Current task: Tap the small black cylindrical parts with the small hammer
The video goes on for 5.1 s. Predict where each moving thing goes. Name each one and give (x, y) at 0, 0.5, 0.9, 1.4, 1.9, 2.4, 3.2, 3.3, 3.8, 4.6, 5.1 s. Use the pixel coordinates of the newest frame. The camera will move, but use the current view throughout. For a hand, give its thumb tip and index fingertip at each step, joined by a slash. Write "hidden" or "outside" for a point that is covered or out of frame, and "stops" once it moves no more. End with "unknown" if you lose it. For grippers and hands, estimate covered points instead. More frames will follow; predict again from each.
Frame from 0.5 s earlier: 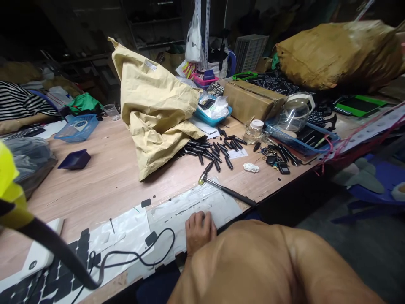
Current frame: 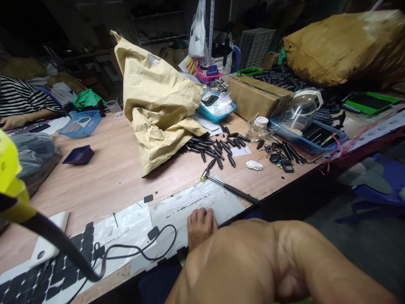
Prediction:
small hammer with black handle: (228, 187) (228, 187) (225, 185) (224, 186) (226, 184) (216, 193) (219, 188) (221, 182) (223, 179) (219, 181) (218, 181)
small black cylindrical part: (203, 156) (203, 156) (203, 156) (200, 160) (193, 184) (192, 187) (195, 186) (195, 186) (212, 213) hidden hidden
left hand: (208, 220)/(212, 210) (211, 219)/(214, 211) (200, 170)/(201, 166) (198, 165)/(198, 163) (192, 187)/(193, 183) (194, 190)/(194, 186) (194, 189)/(195, 185) (194, 189)/(195, 186) (207, 214)/(209, 215) (215, 189)/(216, 189) (190, 156)/(195, 157)

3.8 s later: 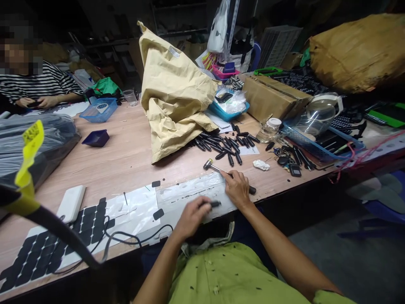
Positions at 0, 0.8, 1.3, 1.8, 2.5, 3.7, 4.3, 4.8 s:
small hammer with black handle: (227, 176) (223, 178) (221, 177) (222, 177) (224, 176) (217, 185) (224, 176) (224, 176)
small black cylindrical part: hidden hidden (196, 141) (197, 170) (196, 183) (196, 181) (215, 212) hidden
left hand: (208, 206)/(210, 207) (219, 184)/(219, 183) (197, 150)/(202, 152) (197, 171)/(198, 169) (197, 185)/(197, 181) (196, 184)/(196, 181) (211, 215)/(211, 214) (203, 238)/(205, 228)
right hand: (228, 180)/(219, 172) (224, 181)/(215, 173) (223, 183)/(214, 174) (223, 181)/(214, 172) (227, 180)/(219, 171) (222, 188)/(213, 180) (223, 178)/(217, 172) (227, 170)/(224, 165)

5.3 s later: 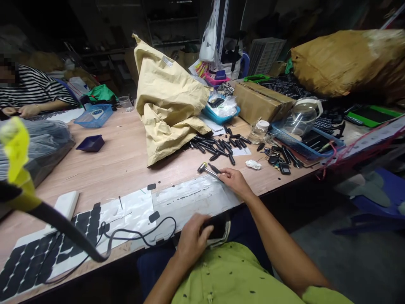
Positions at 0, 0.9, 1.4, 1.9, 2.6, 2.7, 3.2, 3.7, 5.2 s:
small hammer with black handle: (219, 177) (221, 181) (214, 185) (210, 189) (224, 176) (224, 177) (223, 177) (223, 178) (213, 188)
small black cylindrical part: (216, 170) (192, 184) (192, 184) (192, 184) (193, 184) (194, 187) hidden hidden hidden
small black cylindrical part: (215, 157) (215, 157) (215, 157) (215, 157) (215, 157) (215, 157) (215, 157) (214, 156) (192, 185)
left hand: (208, 223)/(211, 215) (190, 187)/(193, 182) (191, 186)/(193, 182) (193, 186)/(195, 183) (192, 187)/(194, 183) (194, 192)/(197, 188) (204, 236)/(209, 231) (211, 235)/(211, 231) (191, 186)/(193, 183)
right hand: (216, 174)/(215, 174) (220, 184)/(219, 182) (216, 189)/(206, 179) (213, 194)/(203, 183) (221, 177)/(213, 171) (220, 178)/(213, 171) (219, 179)/(213, 171) (215, 159)/(210, 160) (212, 189)/(202, 179)

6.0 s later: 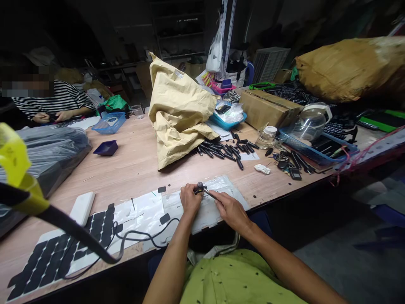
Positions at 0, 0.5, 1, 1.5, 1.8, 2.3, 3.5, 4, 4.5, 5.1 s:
small hammer with black handle: (216, 198) (232, 183) (232, 182) (232, 183) (231, 182) (231, 183) (234, 184) (228, 190) (221, 195) (217, 194)
small black cylindrical part: hidden hidden hidden hidden hidden (225, 153) (201, 186) stops
left hand: (200, 192)/(200, 188) (199, 191)/(200, 188) (212, 235)/(218, 231) (200, 183)/(166, 169) (204, 182)/(185, 167) (203, 195)/(201, 183) (198, 189)/(200, 182) (199, 189)/(201, 186) (199, 187)/(202, 184) (199, 189)/(195, 174)
right hand: (217, 200)/(207, 190) (228, 181)/(221, 175) (227, 182)/(220, 174) (227, 182)/(220, 175) (226, 183)/(220, 175) (221, 160)/(219, 157) (234, 187)/(234, 182) (226, 196)/(222, 185) (222, 200)/(213, 188) (219, 198)/(210, 187)

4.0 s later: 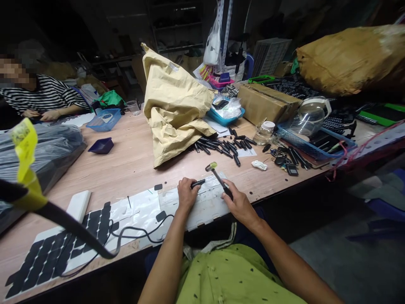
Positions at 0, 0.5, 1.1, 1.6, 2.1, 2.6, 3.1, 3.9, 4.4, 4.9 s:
small hammer with black handle: (225, 187) (218, 191) (213, 191) (227, 180) (227, 181) (227, 180) (227, 180) (229, 179) (223, 189) (219, 190)
small black cylindrical part: (237, 160) (237, 160) (237, 160) (237, 160) (237, 160) (236, 160) (220, 168) (200, 183) stops
left hand: (196, 186)/(198, 183) (196, 184)/(199, 181) (196, 186)/(192, 171) (202, 191)/(204, 188) (211, 238)/(214, 231) (211, 203)/(207, 210) (209, 192)/(208, 194) (198, 186)/(199, 181) (199, 186)/(201, 183) (201, 186)/(199, 180)
right hand: (223, 192)/(219, 182) (219, 196)/(210, 185) (216, 195)/(207, 184) (226, 182)/(219, 174) (225, 183)/(219, 175) (233, 167)/(233, 162) (219, 176)/(221, 177) (227, 181)/(226, 181) (224, 193)/(215, 183) (222, 195)/(212, 185)

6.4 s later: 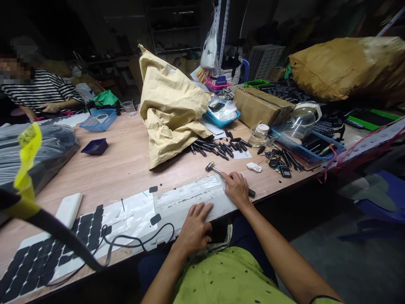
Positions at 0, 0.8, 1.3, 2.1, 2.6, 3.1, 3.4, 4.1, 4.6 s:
small hammer with black handle: (228, 177) (226, 180) (226, 178) (227, 178) (219, 191) (213, 196) (225, 180) (229, 178) (231, 179)
small black cylindrical part: hidden (196, 151) (191, 168) (196, 187) (196, 185) (194, 185) (197, 185) hidden hidden
left hand: (209, 241)/(212, 236) (203, 155)/(200, 156) (191, 168)/(191, 168) (197, 189)/(197, 185) (197, 188)/(198, 185) (198, 188)/(199, 186) (198, 189)/(199, 186) (209, 238)/(213, 230) (213, 239)/(214, 231)
right hand: (227, 180)/(219, 173) (225, 183)/(218, 175) (225, 182)/(218, 174) (224, 180)/(218, 173) (222, 194)/(212, 186) (217, 198)/(207, 191) (227, 184)/(220, 178) (227, 178)/(222, 170) (253, 133)/(253, 127)

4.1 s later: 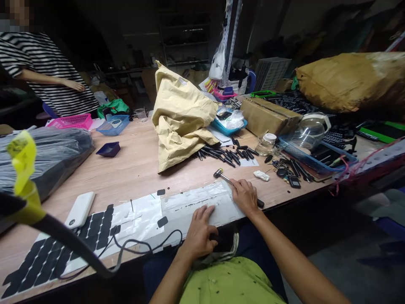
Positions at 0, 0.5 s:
right hand: (234, 186)/(229, 177) (261, 141)/(261, 135)

